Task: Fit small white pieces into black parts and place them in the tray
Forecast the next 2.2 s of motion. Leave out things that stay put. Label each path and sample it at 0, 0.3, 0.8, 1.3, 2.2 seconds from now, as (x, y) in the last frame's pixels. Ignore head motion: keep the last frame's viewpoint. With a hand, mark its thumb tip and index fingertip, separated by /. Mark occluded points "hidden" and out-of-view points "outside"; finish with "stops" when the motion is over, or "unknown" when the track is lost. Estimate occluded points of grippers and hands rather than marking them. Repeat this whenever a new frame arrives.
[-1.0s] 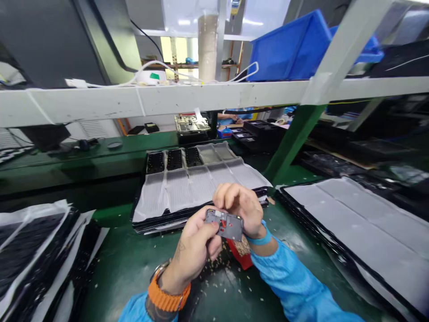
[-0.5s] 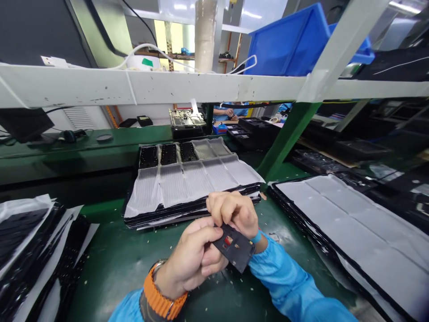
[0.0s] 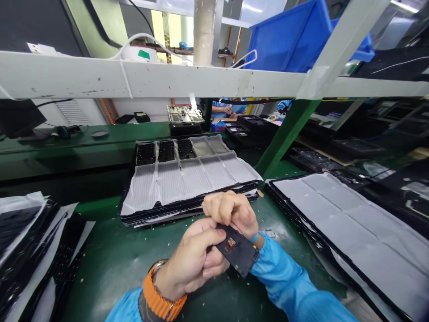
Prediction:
black plastic plate with cutouts: (237, 250) (239, 254) (242, 249) (243, 248) (249, 257)
left hand: (230, 227)/(219, 241) (233, 232)/(224, 244) (235, 229)/(220, 247) (235, 228)/(233, 241) (238, 232)/(226, 246)
right hand: (243, 210)/(230, 229) (243, 213)/(232, 231) (252, 206)/(238, 231) (245, 199)/(236, 213) (252, 215)/(241, 233)

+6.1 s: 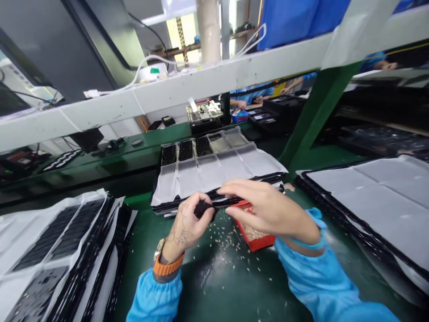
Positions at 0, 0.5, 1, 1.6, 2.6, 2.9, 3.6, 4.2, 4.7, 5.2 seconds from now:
black plastic plate with cutouts: (203, 209) (211, 201) (197, 199) (193, 201) (188, 205) (190, 202) (189, 206) (193, 201) (188, 211) (193, 209)
left hand: (211, 208)/(210, 208) (207, 207)/(199, 176) (202, 199)/(203, 197) (195, 201)/(201, 194) (197, 204)/(201, 194) (196, 210)/(201, 194) (198, 211)/(206, 201) (196, 201)/(200, 195) (203, 205)/(208, 199) (204, 209)/(210, 200)
right hand: (227, 207)/(217, 198) (207, 198)/(207, 203) (204, 194)/(206, 193) (202, 205)/(193, 202) (199, 216)/(187, 218) (197, 217)/(182, 218) (197, 214)/(180, 214) (215, 198)/(207, 197) (202, 222)/(187, 208) (200, 215)/(190, 213)

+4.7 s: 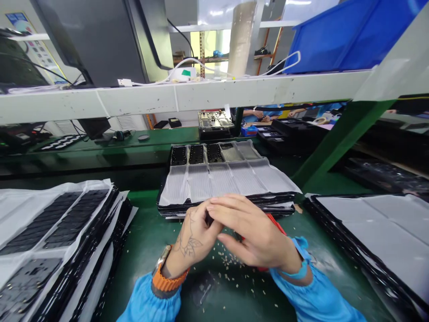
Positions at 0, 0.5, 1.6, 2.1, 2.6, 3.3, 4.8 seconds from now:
black plastic plate with cutouts: (209, 217) (214, 217) hidden hidden (251, 201) (211, 197) (223, 202)
left hand: (223, 213)/(228, 208) (223, 218)/(230, 210) (157, 176)/(152, 172) (156, 185)/(151, 181) (173, 233)/(177, 223) (213, 191)/(211, 194) (224, 198)/(223, 200)

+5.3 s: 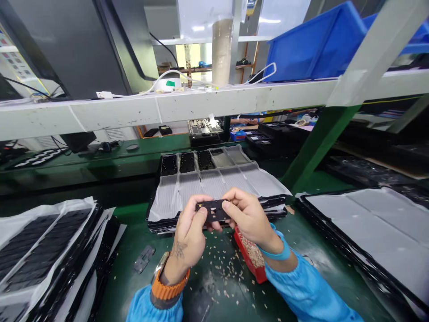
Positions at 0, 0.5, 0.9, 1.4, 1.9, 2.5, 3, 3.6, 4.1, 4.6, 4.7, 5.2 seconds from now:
black plastic plate with cutouts: (212, 211) (217, 203) (223, 219) (220, 219) (223, 218) (256, 248) (263, 267) (237, 234) (215, 146) (213, 150) stops
left hand: (205, 205)/(212, 203) (208, 204)/(213, 220) (211, 213)/(212, 221) (211, 220)/(213, 229) (216, 215)/(215, 218) (244, 231)/(248, 233) (255, 235)/(249, 252) (236, 225)/(239, 233) (200, 207)/(201, 203) (169, 195)/(171, 194) stops
right hand: (220, 202)/(224, 207) (219, 200)/(224, 204) (219, 211)/(215, 215) (224, 219)/(220, 227) (222, 210)/(222, 216) (274, 199)/(254, 220) (271, 226)/(261, 245) (245, 248)/(229, 214) (213, 148)/(216, 148) stops

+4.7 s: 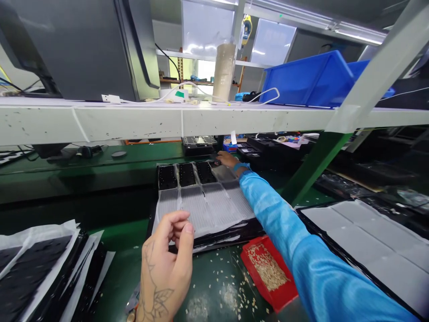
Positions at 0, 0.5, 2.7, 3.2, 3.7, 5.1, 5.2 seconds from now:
black plastic plate with cutouts: (133, 302) (133, 302) (146, 298) (232, 233) (218, 238) (228, 239) (229, 241)
left hand: (190, 221)/(187, 218) (187, 221)/(185, 218) (160, 293)/(149, 307) (241, 229)/(235, 240) (223, 231)/(224, 225) (228, 236)/(233, 228) (229, 241)/(238, 230)

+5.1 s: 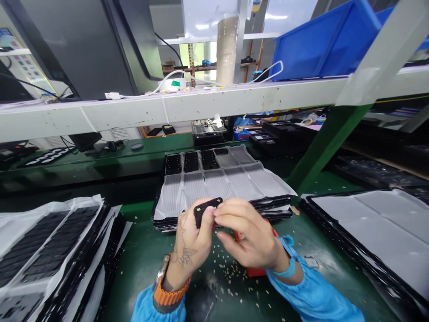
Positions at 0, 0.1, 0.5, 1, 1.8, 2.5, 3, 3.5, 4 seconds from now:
black plastic plate with cutouts: (208, 211) (209, 212) (208, 217) (208, 215) (209, 209) (212, 212) (217, 223) (215, 217) (218, 220)
left hand: (208, 209)/(216, 203) (210, 213)/(219, 205) (214, 215)/(225, 205) (214, 219)/(223, 211) (213, 207)/(216, 207) (215, 211)/(218, 210) (218, 223)/(230, 224) (215, 214)/(229, 213) (219, 215)/(232, 210)
right hand: (222, 227)/(214, 221) (219, 233)/(205, 224) (218, 226)/(202, 220) (218, 225)/(204, 221) (233, 215)/(228, 217) (243, 201)/(238, 201) (242, 205)/(241, 203) (246, 200)/(245, 200) (243, 203)/(237, 206)

